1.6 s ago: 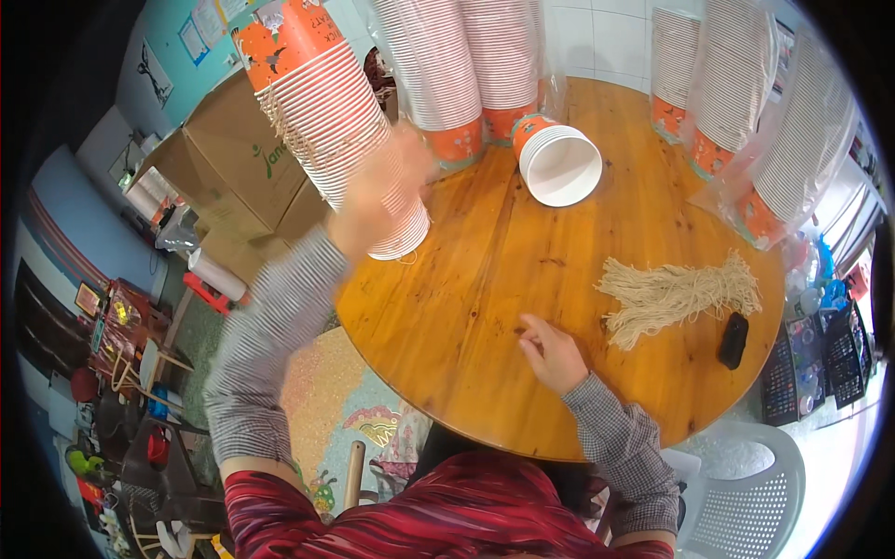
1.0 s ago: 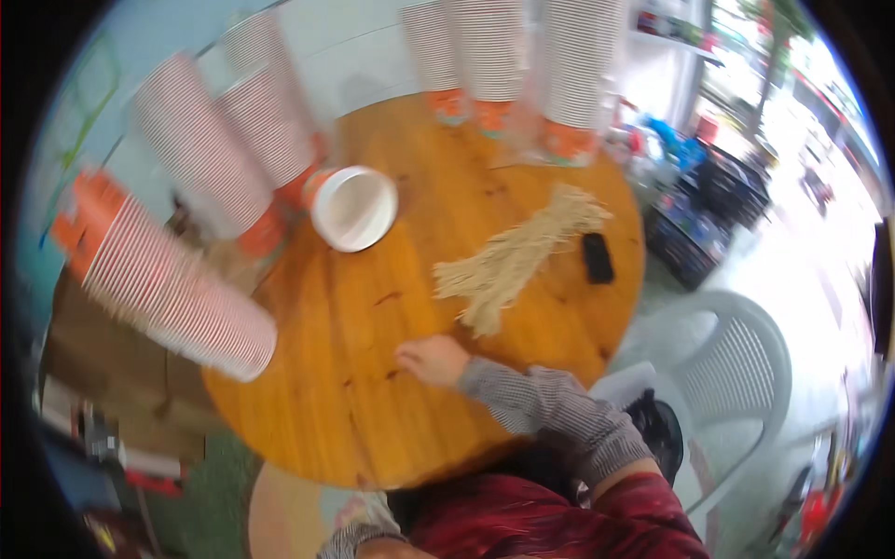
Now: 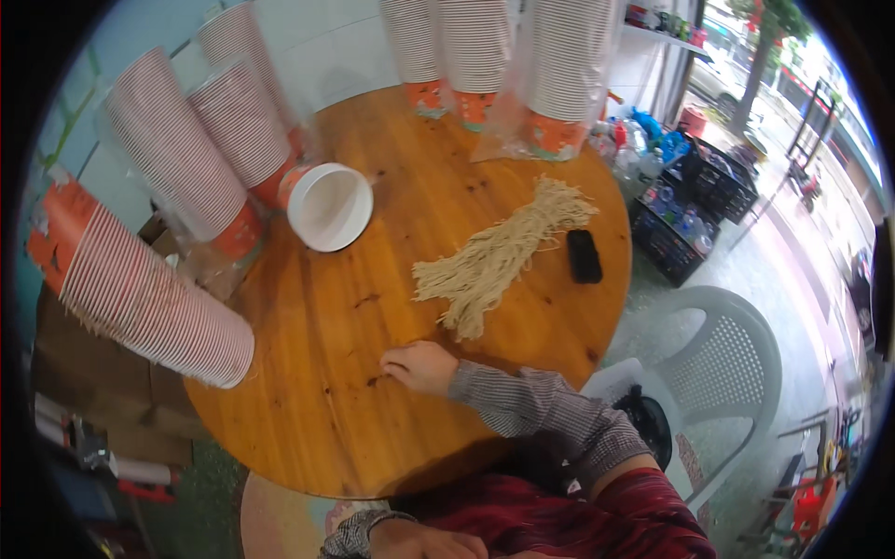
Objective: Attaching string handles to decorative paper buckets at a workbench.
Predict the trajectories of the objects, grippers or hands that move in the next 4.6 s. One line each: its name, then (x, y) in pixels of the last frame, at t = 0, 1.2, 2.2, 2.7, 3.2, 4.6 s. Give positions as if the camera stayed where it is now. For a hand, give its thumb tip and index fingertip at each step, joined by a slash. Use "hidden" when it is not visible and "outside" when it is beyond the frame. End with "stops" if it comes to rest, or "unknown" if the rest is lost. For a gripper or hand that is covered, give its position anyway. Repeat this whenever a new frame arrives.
orange Halloween paper bucket: hidden hidden (364, 251) (376, 247) (374, 247) (380, 276)
short stack of orange paper buckets: (326, 204) (344, 218) (338, 233) (338, 232) (329, 231) (297, 252)
left hand: outside (332, 265)/(312, 239) (333, 278)/(327, 281) (347, 282)/(346, 285) (347, 283)/(348, 287) (306, 280)/(339, 267)
right hand: (389, 369)/(391, 366) (398, 229)/(402, 207) (404, 248)/(416, 248) (413, 252)/(420, 251) (412, 253)/(419, 251) (426, 285)/(418, 258)

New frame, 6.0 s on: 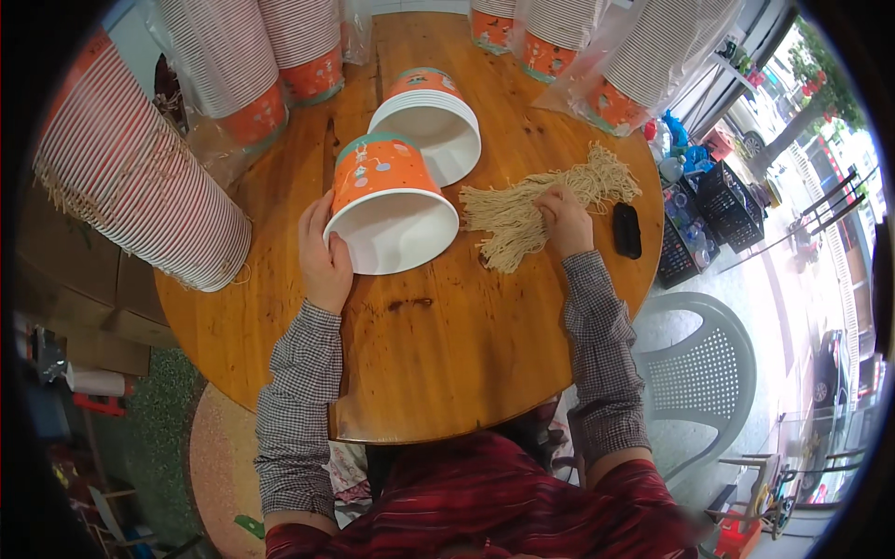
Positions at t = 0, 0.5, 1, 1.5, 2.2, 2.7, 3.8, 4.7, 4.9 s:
left hand: (335, 230)/(328, 194) (407, 291)/(414, 264) (442, 286)/(447, 275) (442, 292)/(446, 282) (447, 295)/(450, 288) (426, 276)/(425, 289) (415, 275)/(412, 284) (420, 275)/(421, 280) (420, 277)/(417, 278)
right hand: (546, 207)/(541, 200) (540, 210)/(539, 206) (521, 231)/(516, 227) (553, 238)/(551, 233) (484, 269)/(481, 263) (440, 287)/(441, 279) (430, 285)/(429, 279) (434, 283)/(433, 273) (435, 282)/(434, 271)

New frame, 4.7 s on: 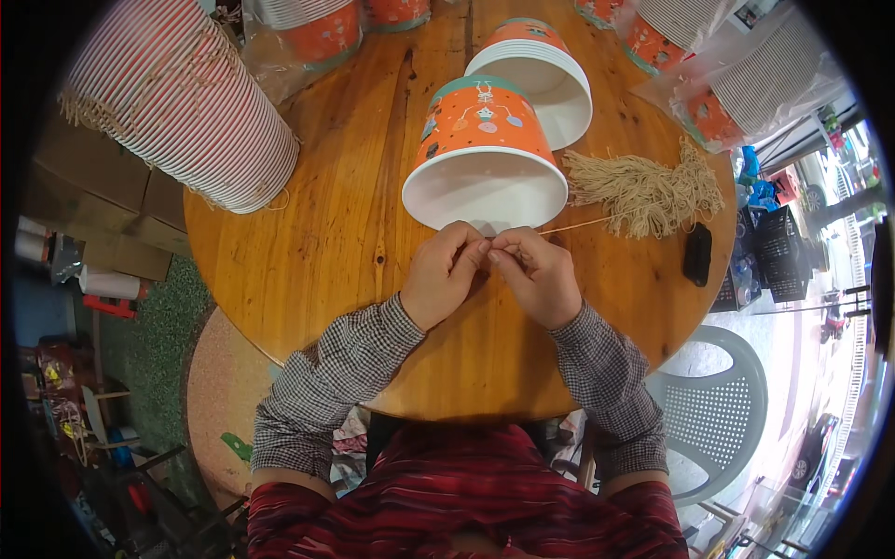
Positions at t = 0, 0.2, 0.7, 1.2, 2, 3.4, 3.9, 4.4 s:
orange Halloween paper bucket: (484, 154) (484, 154) (484, 154) (488, 156) (438, 149) (438, 159) (445, 172) (437, 164)
piece of tan twine: (543, 233) (544, 234) (545, 233) (581, 217) (559, 227) (549, 227) (533, 227) (537, 230)
left hand: (484, 244)/(483, 249) (482, 245)/(479, 246) (481, 246)/(481, 241) (503, 237)/(499, 210) (445, 220)/(450, 195) (429, 233)/(413, 191) (392, 205)/(393, 187) (429, 238)/(432, 219)
right hand: (497, 257)/(498, 244) (498, 256)/(500, 242) (500, 253)/(500, 242) (601, 195)/(596, 188) (492, 214)/(489, 207) (486, 230)/(486, 223) (471, 246)/(474, 237) (475, 242)/(478, 235)

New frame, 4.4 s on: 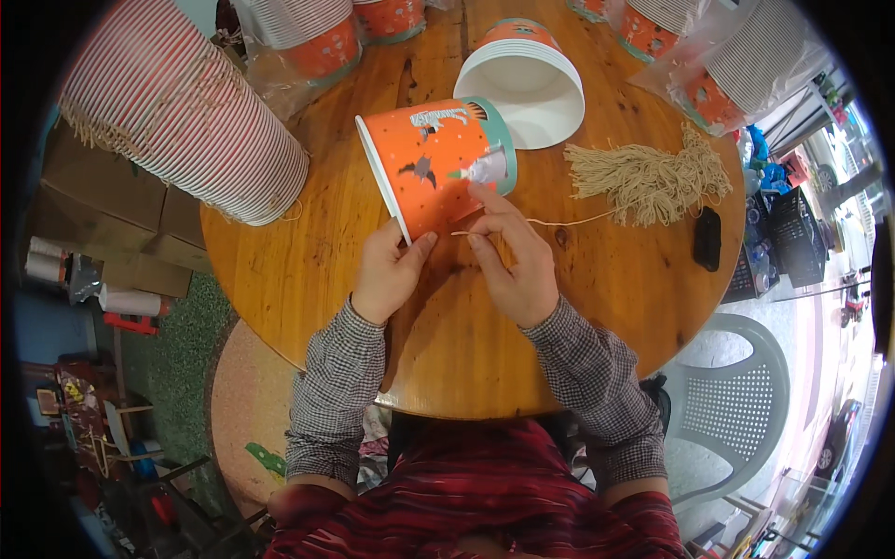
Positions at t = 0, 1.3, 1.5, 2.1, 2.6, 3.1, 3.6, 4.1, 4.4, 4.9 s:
left hand: (437, 238)/(438, 220) (393, 217)/(401, 182) (385, 212)/(391, 178) (408, 228)/(409, 211) (399, 220)/(408, 210) (383, 215)/(390, 213) (446, 241)/(446, 227) (458, 252)/(448, 215) (464, 253)/(449, 210) (443, 241)/(455, 229)

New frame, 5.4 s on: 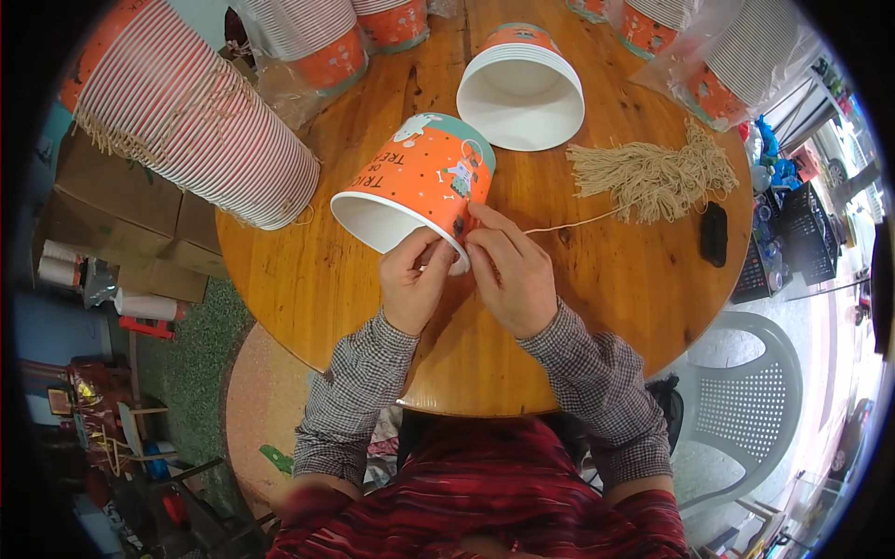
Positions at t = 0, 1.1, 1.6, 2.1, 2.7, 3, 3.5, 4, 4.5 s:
orange Halloween paper bucket: (417, 187) (385, 188) (404, 185) (426, 183) (425, 198) stops
piece of tan twine: (533, 231) (529, 235) (555, 252) (515, 257) (513, 246) (524, 252) (522, 297) (508, 294) (509, 283)
left hand: (446, 243)/(449, 229) (429, 231)/(419, 194) (474, 241)/(475, 230) (486, 254)/(495, 253) (500, 252)/(507, 249) (498, 255)/(499, 250) (514, 261)/(521, 265) (506, 253)/(515, 247) (496, 250)/(496, 244)
right hand: (475, 249)/(479, 238) (476, 245)/(471, 227) (498, 275)/(494, 264) (523, 248)/(525, 237) (528, 251)/(531, 241) (550, 269)/(553, 261) (530, 249)/(529, 247) (515, 262)/(514, 253) (522, 270)/(525, 262)

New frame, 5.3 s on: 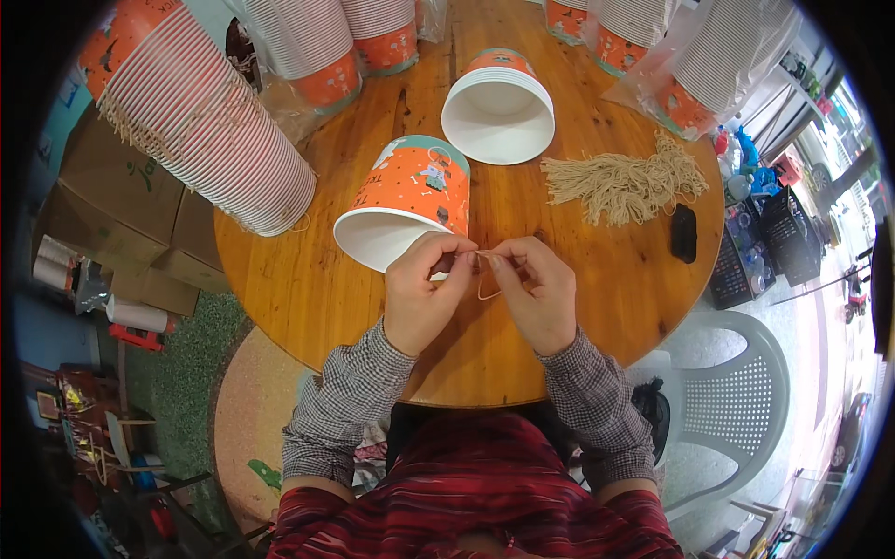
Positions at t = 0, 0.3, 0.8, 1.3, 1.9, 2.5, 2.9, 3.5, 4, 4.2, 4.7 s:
orange Halloween paper bucket: (407, 204) (407, 204) (417, 203) (416, 200) (412, 202) (409, 202) (411, 201) (412, 207) (434, 226) (453, 329) (472, 340)
piece of tan twine: (481, 275) (474, 274) (473, 278) (470, 273) (467, 271) (462, 266) (466, 266) (474, 263) (492, 263) (523, 241) (484, 224)
left hand: (468, 256)/(470, 245) (461, 252)/(465, 246) (461, 255)/(470, 256) (454, 243)/(468, 248) (445, 251)/(450, 242) (436, 248)/(441, 243) (429, 245)/(436, 244) (432, 252)/(429, 242) (428, 247)/(451, 214) (436, 238)/(460, 204) (477, 233)/(484, 209)
right hand: (496, 262)/(496, 254) (482, 265)/(485, 254) (485, 258)/(482, 249) (479, 261)/(480, 237) (485, 251)/(483, 242) (476, 258)/(473, 254) (480, 261)/(477, 260) (497, 264)/(495, 268) (513, 231)/(511, 239) (529, 190)/(525, 192) (477, 181)/(472, 175)

